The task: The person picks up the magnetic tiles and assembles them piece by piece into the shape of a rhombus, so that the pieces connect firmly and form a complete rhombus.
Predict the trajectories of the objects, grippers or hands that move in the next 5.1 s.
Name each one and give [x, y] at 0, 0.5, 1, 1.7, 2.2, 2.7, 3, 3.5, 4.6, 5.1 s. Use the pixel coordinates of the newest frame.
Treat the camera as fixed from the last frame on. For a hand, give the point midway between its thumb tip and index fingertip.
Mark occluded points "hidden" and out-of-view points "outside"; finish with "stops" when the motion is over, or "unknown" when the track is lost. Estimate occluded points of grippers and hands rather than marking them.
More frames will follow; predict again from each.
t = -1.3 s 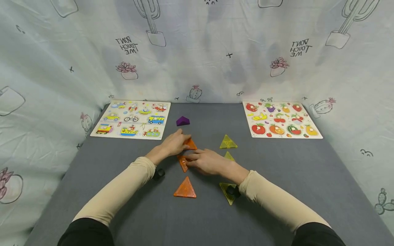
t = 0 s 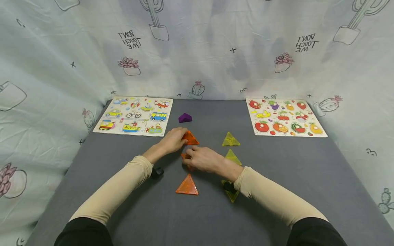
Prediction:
orange triangular magnetic tile: [184, 157] [187, 153] [190, 152] [190, 153] [189, 153] [191, 152] stops
orange triangular magnetic tile: [188, 187] [188, 187] [188, 187] [188, 187] [188, 187] [188, 187] [189, 186] [183, 172] [174, 154] [175, 151]
left hand: [186, 138] [186, 140] [181, 141] [185, 143] [187, 144] [188, 163] [192, 182] [183, 171] [172, 154] [169, 156]
right hand: [185, 166] [186, 155] [192, 154] [194, 160] [193, 151] [195, 154] stops

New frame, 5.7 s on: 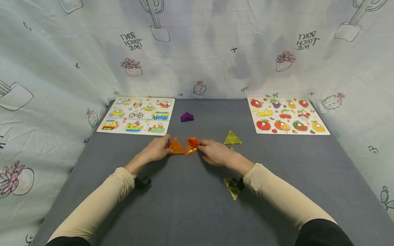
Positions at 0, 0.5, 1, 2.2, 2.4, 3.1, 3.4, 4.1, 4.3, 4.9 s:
orange triangular magnetic tile: [194, 142] [194, 142] [194, 143] [193, 144] [194, 144] [187, 145] stops
orange triangular magnetic tile: [190, 149] [191, 150] [192, 150] [190, 151] [190, 151] [183, 151] stops
orange triangular magnetic tile: [176, 148] [175, 148] [182, 148] [186, 147] [187, 147] [180, 148] stops
yellow triangular magnetic tile: [233, 150] [233, 150] [233, 150] [233, 150] [233, 150] [233, 150] [233, 150] [233, 150] [233, 150] [236, 159]
left hand: [169, 149] [169, 145] [175, 145] [187, 143] [189, 142] [181, 143] [180, 142] [203, 147] [220, 156] [230, 166]
right hand: [198, 153] [198, 154] [198, 154] [197, 154] [196, 154] [190, 155] [191, 157] [218, 140] [226, 140] [229, 142]

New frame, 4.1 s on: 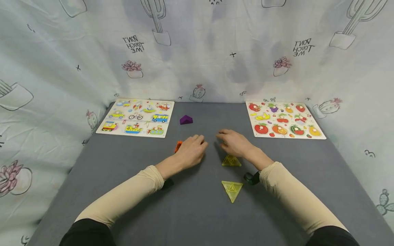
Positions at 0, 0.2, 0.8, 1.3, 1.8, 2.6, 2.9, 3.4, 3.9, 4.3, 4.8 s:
yellow triangular magnetic tile: [227, 143] [227, 143] [228, 141] [233, 141] [236, 141] [234, 149] [234, 149] stops
yellow triangular magnetic tile: [231, 161] [231, 161] [234, 157] [232, 155] [230, 154] [228, 151] [228, 151] [227, 153] [229, 153] stops
yellow triangular magnetic tile: [232, 189] [232, 189] [232, 189] [232, 189] [232, 189] [232, 189] [232, 189] [236, 189] [232, 184] [218, 166] [213, 154]
left hand: [202, 149] [218, 158] [228, 168] [224, 167] [223, 166] [224, 163] [226, 167] [234, 196] [229, 190] [217, 170] [207, 153]
right hand: [217, 142] [225, 142] [227, 145] [231, 141] [234, 141] [232, 145] [232, 145] [233, 144] stops

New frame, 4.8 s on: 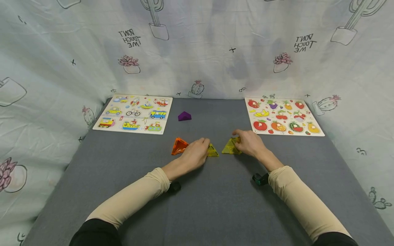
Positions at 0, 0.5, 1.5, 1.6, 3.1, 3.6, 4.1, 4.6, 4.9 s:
orange triangular magnetic tile: [175, 146] [175, 146] [175, 146] [175, 146] hidden [178, 150] stops
yellow triangular magnetic tile: [235, 145] [235, 145] [234, 146] [234, 147] [232, 148] [232, 148] [232, 149] [228, 153] [230, 152]
yellow triangular magnetic tile: [212, 151] [215, 144] [221, 143] [221, 143] [224, 147] stops
left hand: [206, 150] [208, 144] [216, 144] [217, 144] [196, 131] [181, 137] [180, 140] [183, 141] [175, 138]
right hand: [233, 139] [234, 141] [232, 144] [231, 144] [226, 143] [227, 144] [227, 145] [224, 147] [231, 143]

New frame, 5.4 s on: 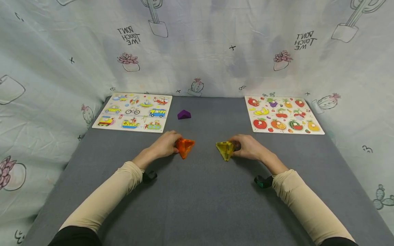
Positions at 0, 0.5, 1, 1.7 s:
orange triangular magnetic tile: [187, 143] [194, 145] [201, 147] [205, 148]
orange triangular magnetic tile: [187, 150] [196, 152] [204, 153] [208, 153]
orange triangular magnetic tile: [182, 149] [192, 151] [199, 152] [204, 153]
yellow triangular magnetic tile: [229, 150] [224, 152] [221, 152] [219, 153]
yellow triangular magnetic tile: [223, 152] [219, 153] [217, 153] [216, 154]
left hand: [178, 147] [188, 151] [196, 153] [198, 152]

